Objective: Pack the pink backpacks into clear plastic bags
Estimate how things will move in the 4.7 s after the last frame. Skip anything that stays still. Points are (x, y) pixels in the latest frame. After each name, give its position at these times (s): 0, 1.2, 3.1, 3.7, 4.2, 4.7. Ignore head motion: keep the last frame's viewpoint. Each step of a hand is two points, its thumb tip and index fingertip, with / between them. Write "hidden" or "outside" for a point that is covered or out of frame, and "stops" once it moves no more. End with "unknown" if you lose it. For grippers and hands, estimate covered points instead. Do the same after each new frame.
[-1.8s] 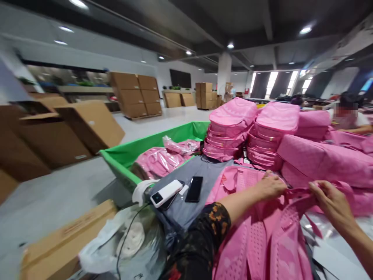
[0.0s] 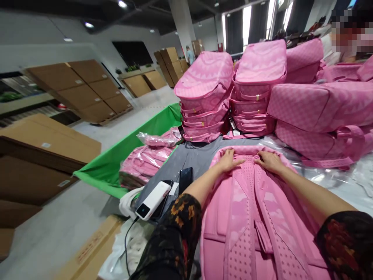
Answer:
pink backpack: (254, 218) (251, 213) (252, 225) (247, 199) (248, 200) (252, 207)
clear plastic bag: hidden (296, 164) (296, 164) (292, 164) (294, 153) (344, 160)
left hand: (247, 164)/(239, 157) (245, 166)/(239, 155) (262, 200)/(255, 179) (260, 203)/(254, 182) (266, 205)/(257, 181) (268, 209)/(259, 184)
right hand: (255, 158)/(258, 156) (248, 199)/(239, 187) (290, 179)/(284, 180) (283, 158)/(284, 157) (314, 138)/(311, 146) unknown

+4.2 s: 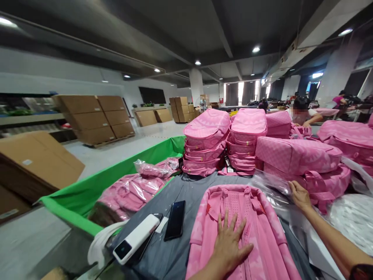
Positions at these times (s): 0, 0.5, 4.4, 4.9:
pink backpack: (238, 241) (244, 246) (246, 264) (238, 235)
clear plastic bag: (277, 193) (278, 188) (248, 271) (240, 243)
left hand: (255, 246)/(247, 220) (256, 249)/(248, 222) (201, 267)/(199, 272) outside/(204, 279)
right hand: (289, 180)/(289, 187) (292, 164)/(289, 172) unknown

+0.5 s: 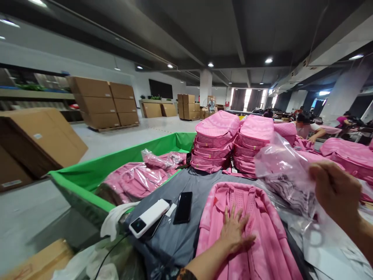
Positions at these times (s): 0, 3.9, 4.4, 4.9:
pink backpack: (245, 237) (245, 253) (240, 227) (239, 208)
clear plastic bag: (288, 183) (247, 258) (243, 233) (242, 240)
left hand: (259, 237)/(251, 216) (208, 248)/(205, 253) (213, 266)/(212, 257) outside

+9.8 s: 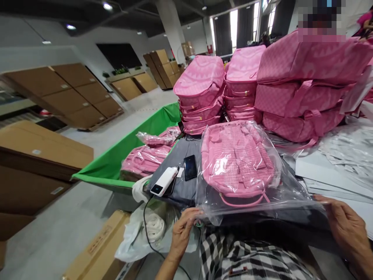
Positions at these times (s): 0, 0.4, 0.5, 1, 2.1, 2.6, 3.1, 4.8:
clear plastic bag: (245, 173) (242, 171) (243, 170) (247, 171) (237, 166) (240, 167) (243, 168) (236, 168)
left hand: (193, 216)/(200, 214) (209, 191)/(205, 185) (230, 197)/(223, 186) (239, 199)/(237, 200) (240, 187)/(229, 191) unknown
right hand: (328, 200)/(320, 201) (305, 179)/(300, 183) (306, 179)/(302, 183) (314, 180)/(305, 184) unknown

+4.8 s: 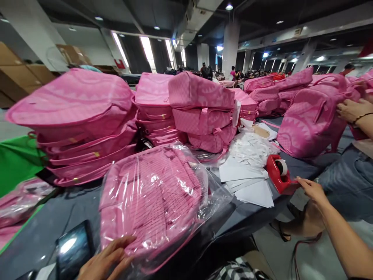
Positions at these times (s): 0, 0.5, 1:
pink backpack: (152, 201) (155, 200) (159, 199)
clear plastic bag: (161, 206) (165, 207) (170, 207)

